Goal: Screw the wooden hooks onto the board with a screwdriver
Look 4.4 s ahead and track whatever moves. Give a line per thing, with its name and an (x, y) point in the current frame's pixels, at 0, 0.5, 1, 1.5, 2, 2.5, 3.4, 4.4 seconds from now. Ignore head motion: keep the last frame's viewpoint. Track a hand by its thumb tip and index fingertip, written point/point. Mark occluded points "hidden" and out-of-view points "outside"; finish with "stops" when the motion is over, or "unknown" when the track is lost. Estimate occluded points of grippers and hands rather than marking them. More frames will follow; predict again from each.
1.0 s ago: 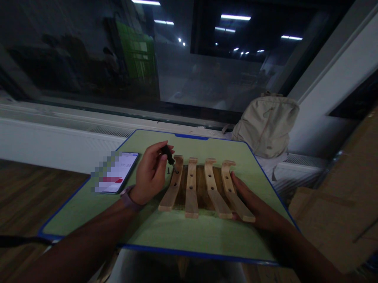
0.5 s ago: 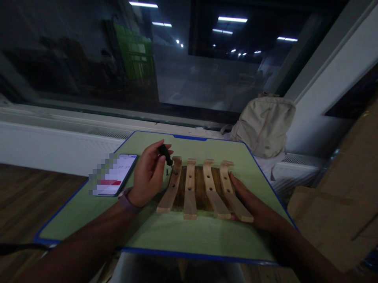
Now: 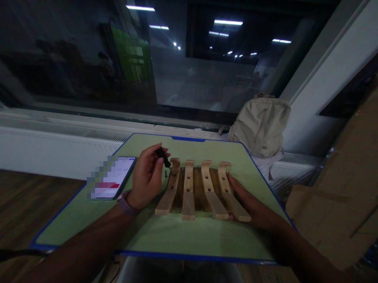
left hand: (163, 160)/(163, 146) (163, 159)/(160, 145) (162, 159)/(155, 147) (163, 159)/(156, 151) (162, 159)/(158, 150) (162, 158)/(159, 150) (159, 158)/(158, 149) (155, 156)/(157, 147)

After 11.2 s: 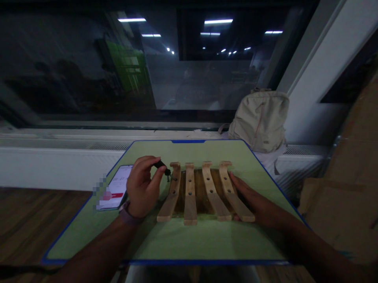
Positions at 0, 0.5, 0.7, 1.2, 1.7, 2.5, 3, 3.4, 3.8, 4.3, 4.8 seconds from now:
left hand: (163, 166)/(160, 159) (163, 166)/(159, 158) (159, 165)/(155, 153) (160, 165)/(155, 152) (161, 166)/(157, 152) (162, 167)/(158, 156) (161, 167)/(159, 154) (160, 167)/(157, 154) (162, 167)/(158, 154) (161, 168)/(159, 157) (163, 169)/(159, 159)

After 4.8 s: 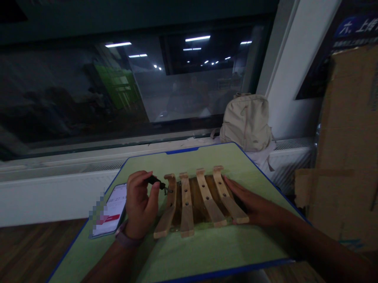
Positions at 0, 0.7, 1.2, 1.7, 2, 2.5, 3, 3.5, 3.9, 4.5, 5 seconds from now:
left hand: (156, 183)/(151, 174) (151, 182)/(150, 168) (155, 182)/(151, 171) (156, 181)/(151, 171) (153, 181)/(149, 169) (152, 181)/(150, 172) (152, 182)/(149, 171) (151, 181)/(148, 169) (153, 179)/(146, 167) (154, 181)/(149, 168) (154, 182)/(151, 169)

